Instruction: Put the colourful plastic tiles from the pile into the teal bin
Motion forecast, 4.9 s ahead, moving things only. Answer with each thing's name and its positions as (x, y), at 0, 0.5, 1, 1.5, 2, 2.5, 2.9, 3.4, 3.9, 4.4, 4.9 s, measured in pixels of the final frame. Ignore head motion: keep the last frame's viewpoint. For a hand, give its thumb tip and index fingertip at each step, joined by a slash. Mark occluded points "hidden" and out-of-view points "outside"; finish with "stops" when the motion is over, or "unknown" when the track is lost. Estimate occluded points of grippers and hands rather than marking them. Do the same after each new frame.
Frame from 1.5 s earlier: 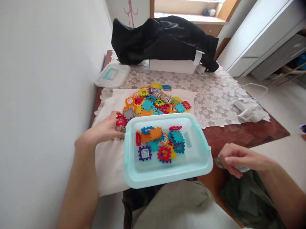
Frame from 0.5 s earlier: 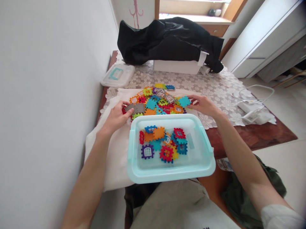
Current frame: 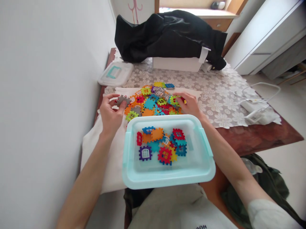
grey and red tiles: (121, 101) (137, 117) (143, 128) (145, 138) stops
lime window tile and red tile: (180, 101) (180, 101) (194, 112) (173, 144) stops
lime window tile and orange tile: (131, 114) (131, 114) (131, 114) (131, 114) (131, 113) (128, 115) (129, 115) (129, 111) (126, 106) (131, 111) (131, 110)
left hand: (127, 101)/(119, 96) (139, 118)/(134, 113) (141, 127)/(146, 123) (141, 108)/(136, 100) (134, 108)/(129, 102) (133, 113)/(130, 105) (135, 112)/(129, 107) (129, 105)/(125, 101) (125, 101)/(120, 97) (139, 112)/(137, 106) (135, 108)/(133, 103)
right hand: (176, 98)/(172, 96) (177, 96)/(176, 97) (190, 98)/(186, 101) (170, 105)/(172, 93) (169, 105)/(167, 99) (171, 103)/(171, 98) (179, 95)/(181, 96) (175, 99)/(175, 99) (179, 105)/(173, 99) (177, 102)/(176, 96) (179, 102)/(180, 96)

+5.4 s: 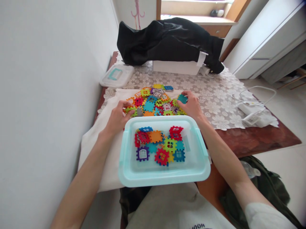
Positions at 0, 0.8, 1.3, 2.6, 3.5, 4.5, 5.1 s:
lime window tile and orange tile: (130, 111) (125, 105) (129, 107) (129, 108) (120, 102) (140, 128) (147, 138)
yellow and turquoise tiles: (183, 99) (183, 95) (179, 98) (176, 100) (177, 98) (186, 122) (175, 138)
left hand: (133, 111)/(130, 106) (129, 105)/(123, 103) (132, 107)/(129, 105) (132, 108)/(131, 101) (120, 98)/(114, 97) (139, 124)/(135, 119) (134, 112)/(137, 115)
right hand: (178, 101)/(180, 96) (189, 86)/(181, 93) (180, 93)/(180, 95) (176, 98)/(175, 98) (178, 96)/(178, 94) (192, 120)/(185, 121) (184, 104)/(174, 108)

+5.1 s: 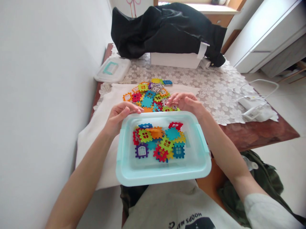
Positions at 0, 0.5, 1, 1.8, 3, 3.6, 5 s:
grey and orange tiles: hidden (132, 107) (132, 107) (130, 108) (129, 107) (126, 105) (121, 103)
lime and grey window tiles: (167, 101) (170, 101) (171, 100) (173, 101) (174, 100) (177, 97) (185, 92)
left hand: (131, 108)/(135, 111) (140, 110)/(136, 104) (138, 110)/(135, 103) (137, 111)/(134, 104) (136, 109)/(134, 106) (132, 105)/(131, 100) (127, 102)/(121, 100)
right hand: (185, 99)/(174, 103) (167, 105)/(168, 95) (168, 102)/(169, 94) (172, 101)/(170, 98) (175, 98)/(170, 97) (176, 95)/(175, 94) (185, 89)/(181, 91)

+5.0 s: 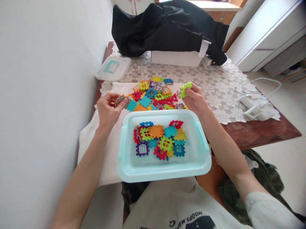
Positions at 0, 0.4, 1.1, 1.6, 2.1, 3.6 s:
grey and orange tiles: (121, 101) (117, 99) (125, 103) (129, 106) (120, 100) (150, 130)
lime and grey window tiles: (185, 90) (191, 96) (181, 114) (178, 132) stops
plain turquoise tile: (131, 105) (131, 106) (141, 105) (144, 98) (113, 89) (113, 89)
left hand: (127, 100)/(121, 99) (122, 96)/(115, 98) (127, 103)/(124, 100) (131, 107)/(125, 103) (117, 99)/(121, 98) (141, 108)/(135, 103)
right hand: (185, 87)/(181, 90) (191, 94)/(185, 99) (188, 112)/(180, 118) (188, 94)/(172, 102) (187, 97)/(171, 105) (167, 102)/(166, 94)

